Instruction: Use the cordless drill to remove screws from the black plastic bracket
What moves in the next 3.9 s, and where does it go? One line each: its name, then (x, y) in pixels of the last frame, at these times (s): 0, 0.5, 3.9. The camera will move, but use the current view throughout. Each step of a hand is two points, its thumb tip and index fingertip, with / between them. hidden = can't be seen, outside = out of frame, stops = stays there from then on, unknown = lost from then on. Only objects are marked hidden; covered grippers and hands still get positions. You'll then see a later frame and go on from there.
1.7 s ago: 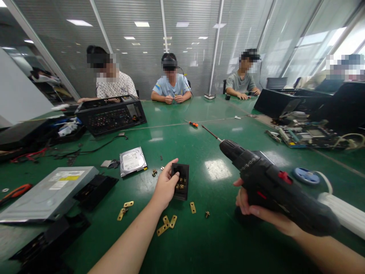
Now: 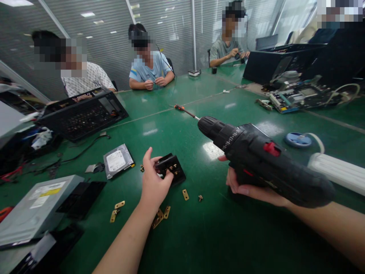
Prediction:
black cordless drill: (259, 162) (259, 162) (227, 211)
black plastic bracket with brass terminals: (171, 170) (169, 177) (153, 173)
left hand: (169, 172)/(153, 149) (165, 170)/(172, 161) (121, 169)/(144, 161)
right hand: (232, 190)/(221, 161) (231, 187)/(222, 165) (217, 260)/(200, 228)

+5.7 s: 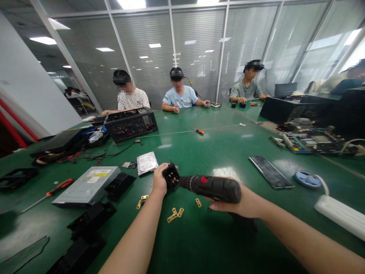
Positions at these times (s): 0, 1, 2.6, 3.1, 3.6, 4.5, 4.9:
black cordless drill: (214, 189) hidden (222, 190) stops

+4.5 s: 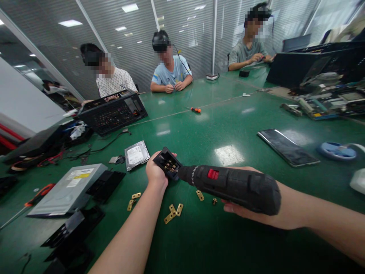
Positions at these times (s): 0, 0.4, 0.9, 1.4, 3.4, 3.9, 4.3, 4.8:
black cordless drill: (230, 187) (231, 186) (228, 184) (227, 186) (219, 150) (226, 150) (227, 147) (228, 147)
right hand: (228, 210)/(207, 188) (228, 208)/(212, 189) (226, 206)/(213, 189) (225, 210)/(216, 194) (218, 161)/(229, 151) (226, 158)/(235, 152) stops

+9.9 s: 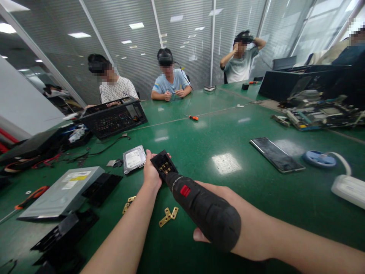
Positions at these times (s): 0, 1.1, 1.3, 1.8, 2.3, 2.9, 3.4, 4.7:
black cordless drill: (201, 207) (200, 211) (201, 210) (195, 215) (202, 206) (197, 207) (197, 204) (200, 205)
left hand: (149, 148)/(159, 156) (157, 146)/(163, 153) (156, 147)/(163, 154) (153, 147)/(162, 154) (154, 148)/(162, 155) (154, 148)/(162, 155) (154, 148)/(162, 154) (149, 148)/(162, 154)
right hand: (196, 240)/(179, 199) (194, 245)/(179, 202) (193, 245)/(179, 202) (193, 264)/(189, 224) (209, 258)/(213, 237) (203, 258)/(208, 233) (196, 269)/(205, 235) outside/(197, 231)

